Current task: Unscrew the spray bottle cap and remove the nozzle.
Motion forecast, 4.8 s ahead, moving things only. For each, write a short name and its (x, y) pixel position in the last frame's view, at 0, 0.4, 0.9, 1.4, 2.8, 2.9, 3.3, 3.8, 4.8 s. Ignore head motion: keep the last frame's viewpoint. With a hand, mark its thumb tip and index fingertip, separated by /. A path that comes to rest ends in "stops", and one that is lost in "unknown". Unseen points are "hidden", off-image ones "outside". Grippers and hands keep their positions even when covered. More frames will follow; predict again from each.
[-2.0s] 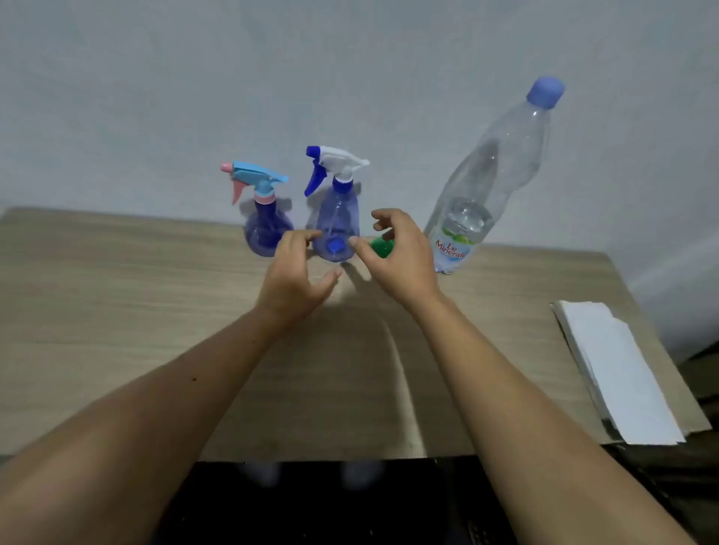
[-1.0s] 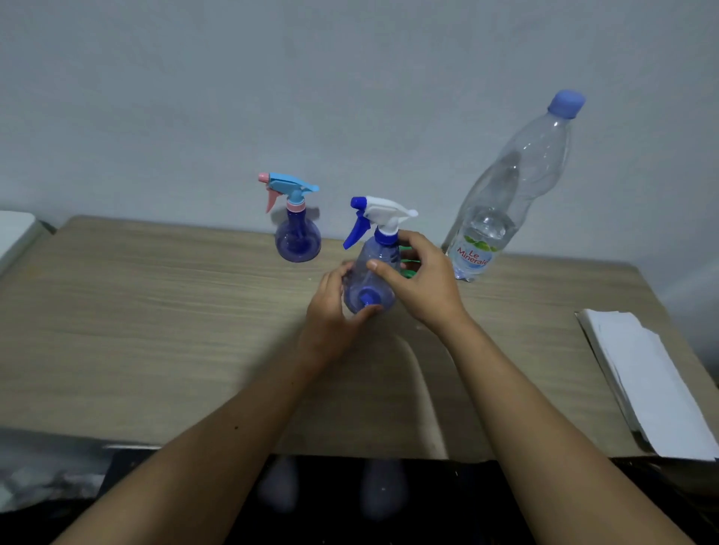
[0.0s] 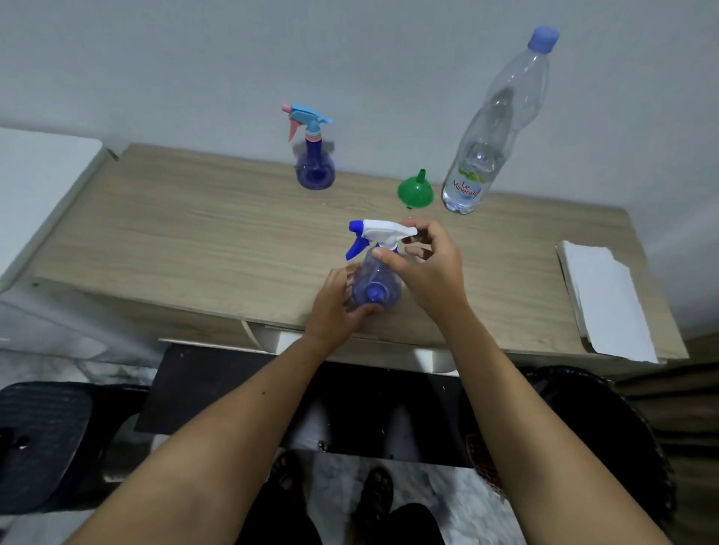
white and blue spray nozzle: (382, 233) (384, 239) (381, 237) (379, 237) (388, 227) (386, 228) (385, 202) (497, 85) (427, 270)
right hand: (378, 254)/(400, 232) (382, 256)/(401, 237) (392, 267)/(404, 246) (382, 265)/(404, 246) (374, 263)/(402, 237) (384, 262)/(403, 235) (401, 230)/(414, 202) (498, 140)/(522, 107) (439, 284)/(442, 271)

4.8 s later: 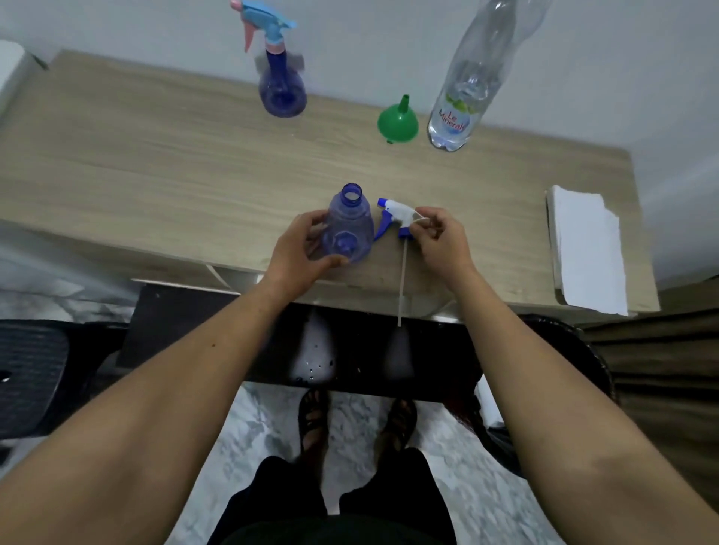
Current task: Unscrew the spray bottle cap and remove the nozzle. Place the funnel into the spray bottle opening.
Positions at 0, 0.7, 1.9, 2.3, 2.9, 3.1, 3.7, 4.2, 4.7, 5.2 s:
green funnel: (398, 121) (398, 121) (385, 125) (387, 136) (411, 172) (407, 179) (388, 169) (358, 172) stops
right hand: (415, 230)/(419, 217) (412, 224)/(419, 211) (376, 139)/(398, 115) (380, 150)/(395, 120) (392, 196)/(436, 150) (379, 200)/(423, 152) (349, 187)/(383, 132) (317, 201)/(341, 144) (321, 193)/(343, 144) (348, 184)/(367, 146)

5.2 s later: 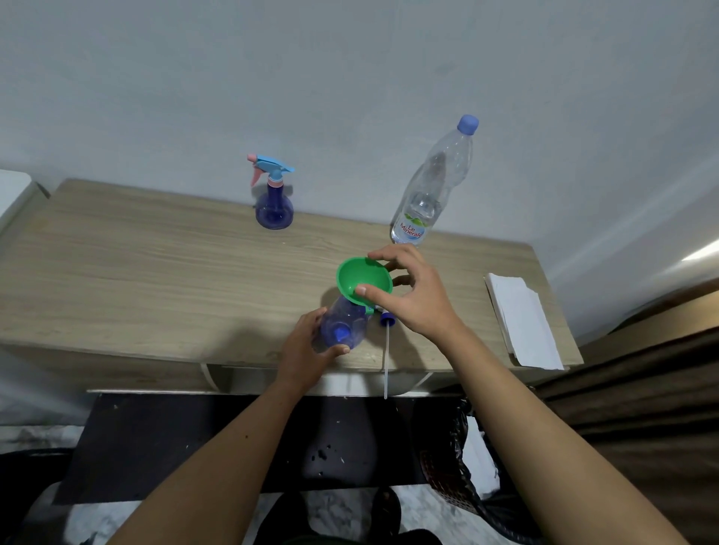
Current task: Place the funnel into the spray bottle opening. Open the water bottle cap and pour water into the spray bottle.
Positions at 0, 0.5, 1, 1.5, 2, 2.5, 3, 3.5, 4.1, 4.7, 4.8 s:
large clear water bottle: (433, 187) (433, 187) (433, 187) (433, 187) (433, 181) (445, 211) (476, 285) (473, 307) (466, 303) stops
light blue bottle cap: (467, 125) (467, 125) (467, 125) (467, 125) (468, 125) (487, 155) (530, 236) (531, 260) (554, 255) (551, 258) (558, 260)
left hand: (350, 350)/(328, 313) (352, 351)/(325, 307) (381, 360)/(363, 347) (441, 302)/(424, 282) (445, 221)/(401, 199) (460, 245)/(421, 222) (481, 327)/(446, 297) (475, 352)/(444, 310) (474, 346)/(449, 305) stops
right hand: (361, 287)/(372, 260) (398, 272)/(403, 254) (441, 276)/(441, 260) (461, 248)/(462, 237) (435, 187)/(456, 164) (448, 217)/(472, 186) (478, 298)/(510, 262) (480, 317)/(520, 281) (523, 252)/(531, 246) (513, 259)/(512, 239) (515, 258)/(528, 240)

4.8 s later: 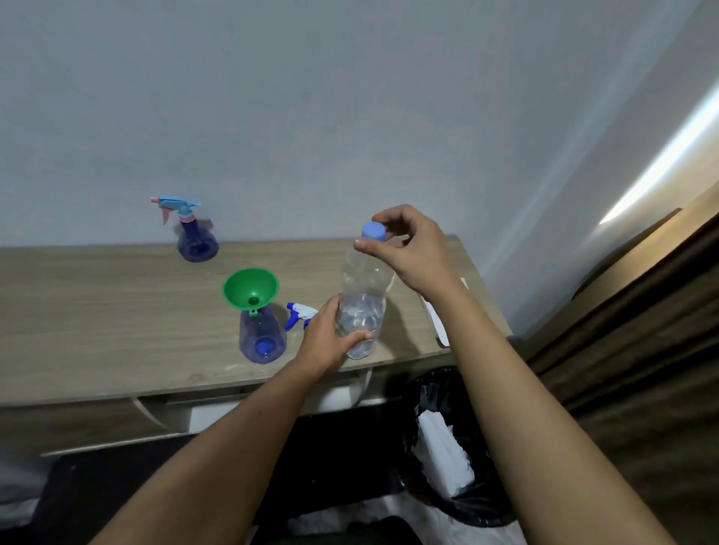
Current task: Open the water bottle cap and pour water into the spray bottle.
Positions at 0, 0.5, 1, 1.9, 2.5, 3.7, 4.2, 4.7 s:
large clear water bottle: (365, 293) (365, 295) (362, 294) (358, 291) (359, 291) (366, 295) (363, 308) (328, 331)
light blue bottle cap: (374, 231) (392, 232) (415, 222) (408, 337) (412, 337) hidden hidden hidden
left hand: (374, 334)/(352, 298) (379, 337)/(354, 301) (375, 338)/(353, 302) (371, 338)/(350, 303) (372, 338)/(348, 299) (269, 331)/(248, 310) (268, 332)/(252, 312) (268, 334)/(254, 311)
right hand: (359, 240)/(374, 222) (370, 244)/(379, 223) (399, 236)/(394, 212) (398, 350)/(396, 336) (399, 337)/(400, 320) (342, 305)/(388, 269) (339, 306)/(386, 263) (297, 316)/(337, 266)

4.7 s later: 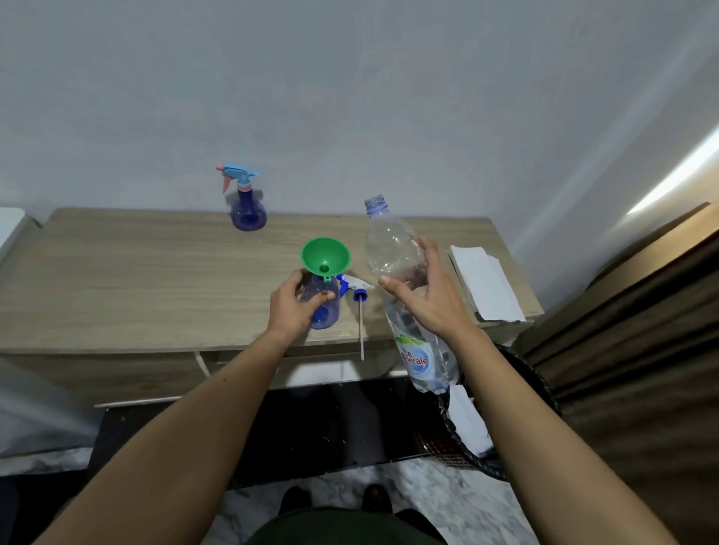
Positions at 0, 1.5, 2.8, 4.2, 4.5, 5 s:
large clear water bottle: (407, 294) (424, 312) (419, 305) (421, 253) (423, 253) (423, 246)
right hand: (381, 279)/(413, 237) (388, 310)/(399, 256) (387, 303)/(404, 246) (409, 265)/(439, 221) (413, 267)/(453, 229) (353, 292)/(352, 277)

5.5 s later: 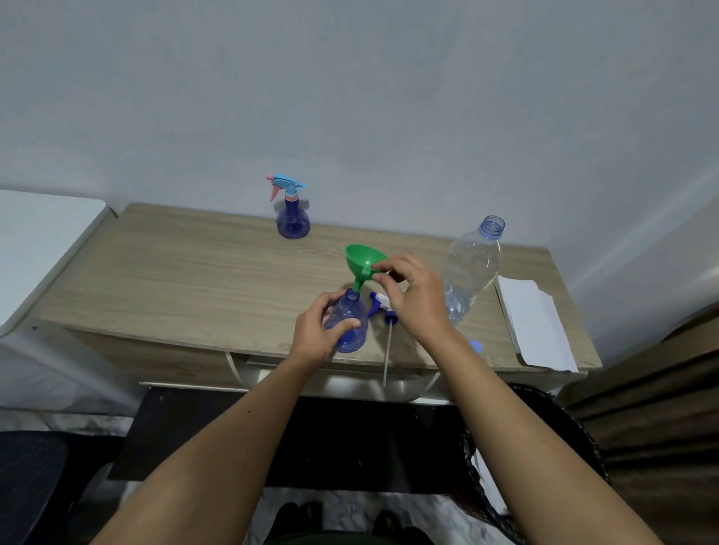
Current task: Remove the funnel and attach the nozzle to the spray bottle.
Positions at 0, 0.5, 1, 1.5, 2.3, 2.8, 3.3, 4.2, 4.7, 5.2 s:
white and blue spray nozzle: (383, 302) (383, 302) (383, 302) (383, 302) (377, 306) (375, 282) (387, 220) (341, 270) (334, 283) (336, 280)
right hand: (379, 275)/(378, 270) (375, 272)/(377, 268) (363, 289)/(368, 284) (379, 294)/(383, 282) (376, 317)/(381, 305) (368, 296)/(378, 277) (377, 237)/(391, 209) (339, 288)/(346, 265) (339, 304)/(343, 283) (357, 298)/(344, 283)

